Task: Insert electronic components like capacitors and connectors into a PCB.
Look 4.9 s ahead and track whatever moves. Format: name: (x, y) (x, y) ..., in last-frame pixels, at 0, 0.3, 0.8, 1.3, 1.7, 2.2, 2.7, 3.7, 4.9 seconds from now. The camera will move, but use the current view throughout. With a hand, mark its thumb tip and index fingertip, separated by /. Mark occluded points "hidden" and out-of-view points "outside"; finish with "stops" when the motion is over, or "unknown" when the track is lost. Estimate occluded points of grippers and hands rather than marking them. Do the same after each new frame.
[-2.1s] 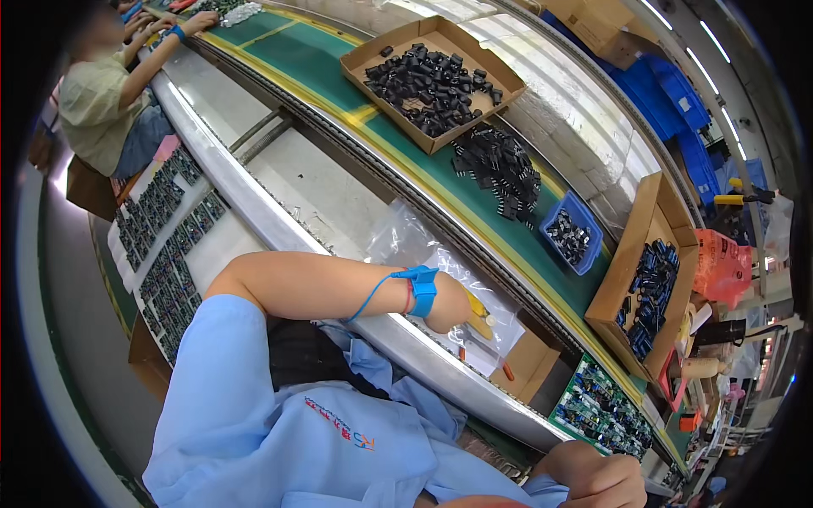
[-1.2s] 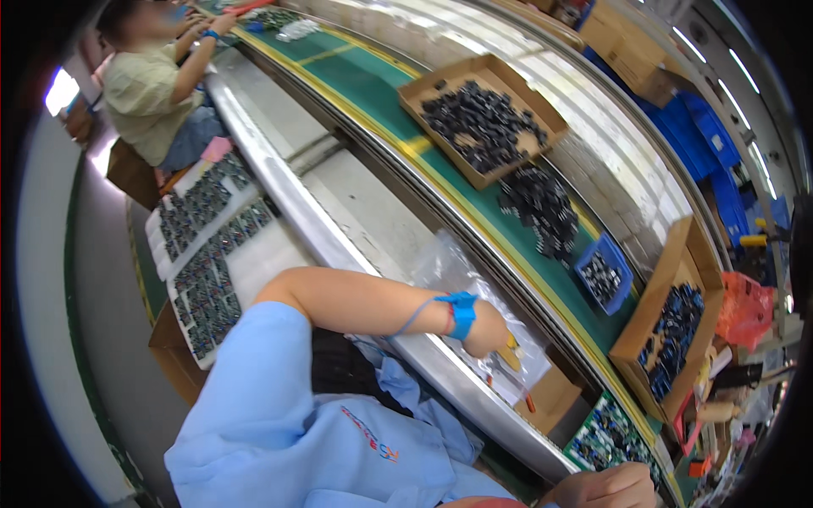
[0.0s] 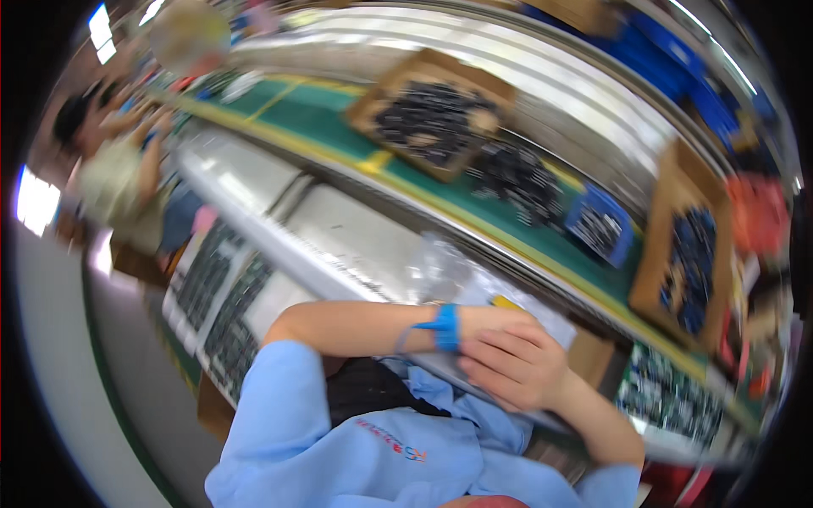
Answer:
left hand: (469, 374)/(461, 395) (525, 438)/(514, 444) (542, 453)/(538, 451) (555, 425)/(554, 418) (563, 401)/(564, 391) (561, 380)/(565, 369) (558, 364)/(564, 352) (539, 357)/(549, 346) (517, 384)/(524, 377)
right hand: (478, 377)/(469, 363) (454, 400)/(456, 382) (448, 397)/(460, 367) (452, 388)/(461, 355) (452, 388)/(461, 356) (452, 388)/(460, 358) (451, 390)/(463, 359) (454, 390)/(464, 362) (624, 371)/(656, 337)

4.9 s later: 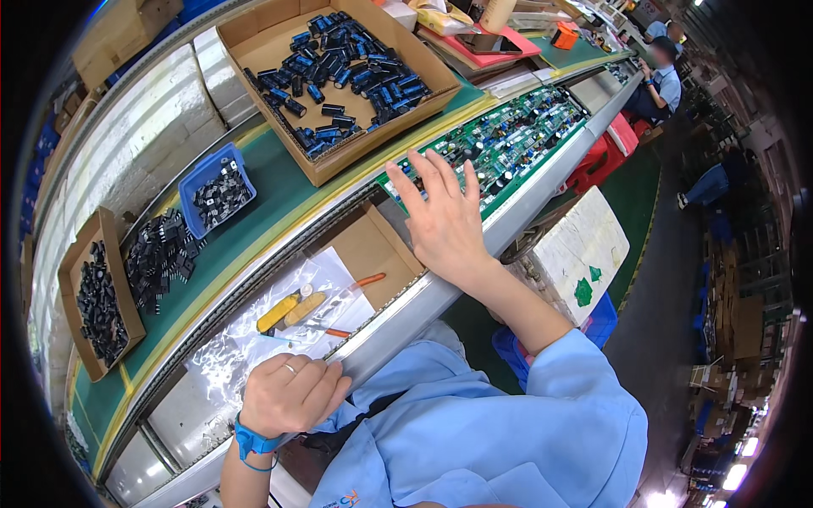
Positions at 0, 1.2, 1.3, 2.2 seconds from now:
right hand: (415, 217)/(392, 167) (576, 130)/(578, 120) (574, 128)/(576, 119) (572, 120)/(577, 114)

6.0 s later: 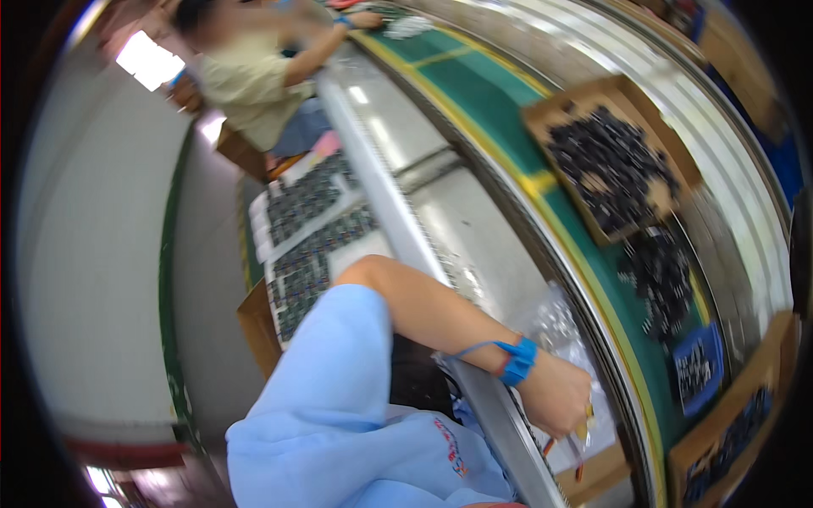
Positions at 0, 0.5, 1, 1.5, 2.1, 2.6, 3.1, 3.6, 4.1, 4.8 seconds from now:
left hand: (547, 432)/(548, 415) (540, 420)/(548, 415) (537, 416)/(544, 410) (537, 420)/(544, 414) (535, 422)/(542, 417) (533, 422)/(542, 417) (536, 419)/(543, 414) (541, 421)/(541, 410) (548, 429)/(546, 412) (551, 429)/(555, 411)

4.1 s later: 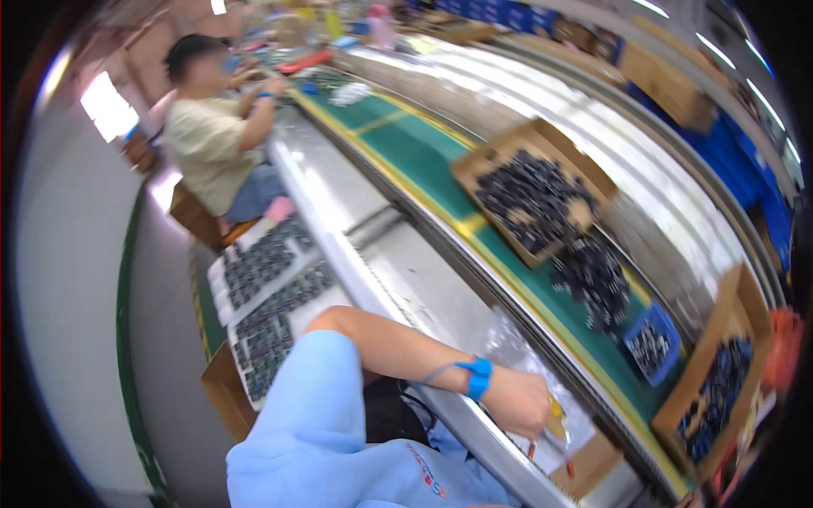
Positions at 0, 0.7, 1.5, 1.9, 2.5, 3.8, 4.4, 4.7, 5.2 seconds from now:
green circuit board with white connectors: hidden (280, 100) (280, 100) (280, 100) (280, 100) (280, 100) (340, 176) (344, 180) (413, 257)
left hand: (523, 436)/(517, 421) (528, 436)/(526, 420) (502, 419)/(500, 405) (505, 417)/(502, 402) (504, 417)/(503, 402) (543, 401)/(549, 390) (292, 154)/(282, 152) (296, 159)/(292, 156) (357, 236)/(354, 205)
right hand: (690, 490)/(700, 484) (628, 404)/(631, 394) (623, 409)/(623, 404) (624, 409)/(624, 403) (623, 411)/(625, 403) (677, 415)/(679, 405) (708, 411)/(715, 401) (699, 410)/(703, 398) (693, 393)/(696, 387)

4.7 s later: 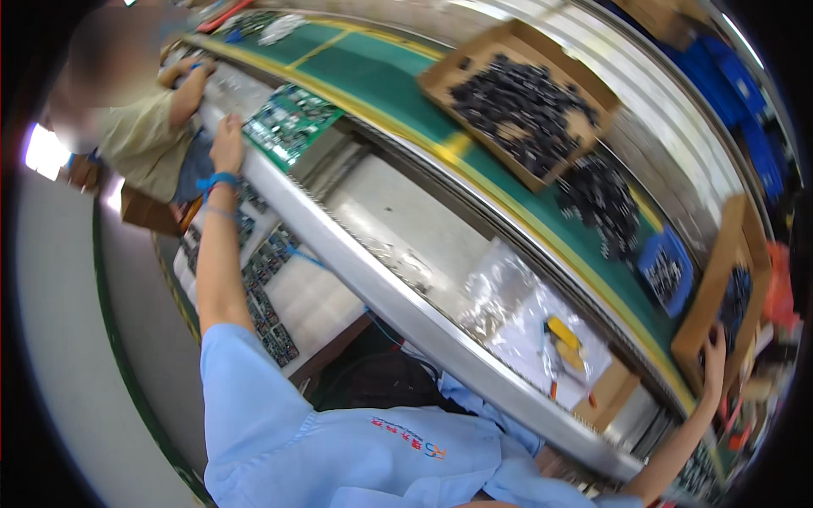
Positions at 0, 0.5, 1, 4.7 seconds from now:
green circuit board with white connectors: (292, 124) (389, 194) (552, 331) (540, 324)
left hand: (234, 116)/(230, 115) (319, 185)/(309, 149) (463, 318)/(502, 269) (533, 123)/(533, 103)
right hand: (705, 333)/(707, 321) (700, 317)/(702, 311) (700, 319)/(703, 307) (705, 324)/(708, 319)

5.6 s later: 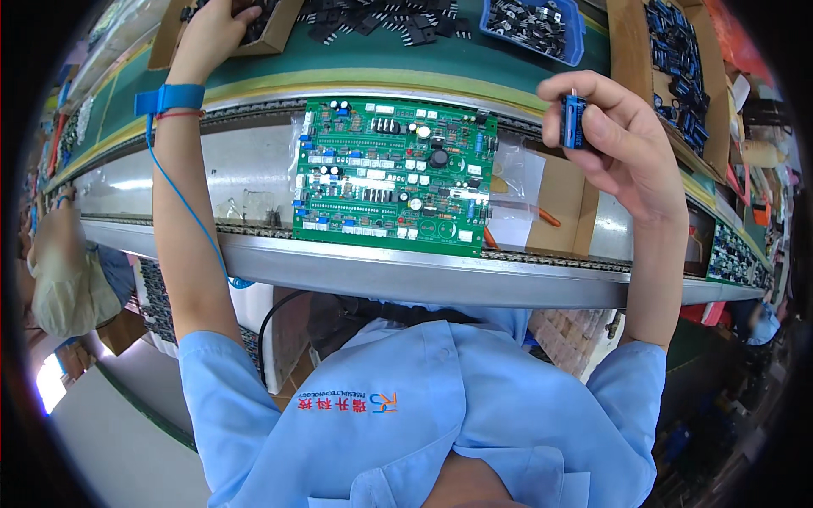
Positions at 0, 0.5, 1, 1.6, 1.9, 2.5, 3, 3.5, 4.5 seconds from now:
blue and black cylindrical capacitor: (573, 122) (488, 139) (462, 157) stops
blue and black cylindrical capacitor: hidden (534, 134) (541, 145) (549, 159) (555, 156) hidden hidden (515, 158) (461, 241)
black cylindrical inductor: hidden hidden hidden (408, 210) (418, 221) (422, 221) hidden hidden hidden
left hand: (248, 12)/(244, 2) outside outside (397, 224)/(403, 200) (407, 232)/(412, 213) (408, 227)/(420, 208) (400, 224)/(418, 212) (399, 234)/(424, 216) (391, 230)/(414, 212)
right hand: (584, 110)/(541, 90) (489, 153)/(477, 137) (475, 158)/(469, 136) (516, 162)/(500, 126) (541, 169)/(519, 134) (533, 185)/(520, 135) (539, 176)/(528, 142) (518, 169)/(512, 136) (465, 258)/(461, 235)

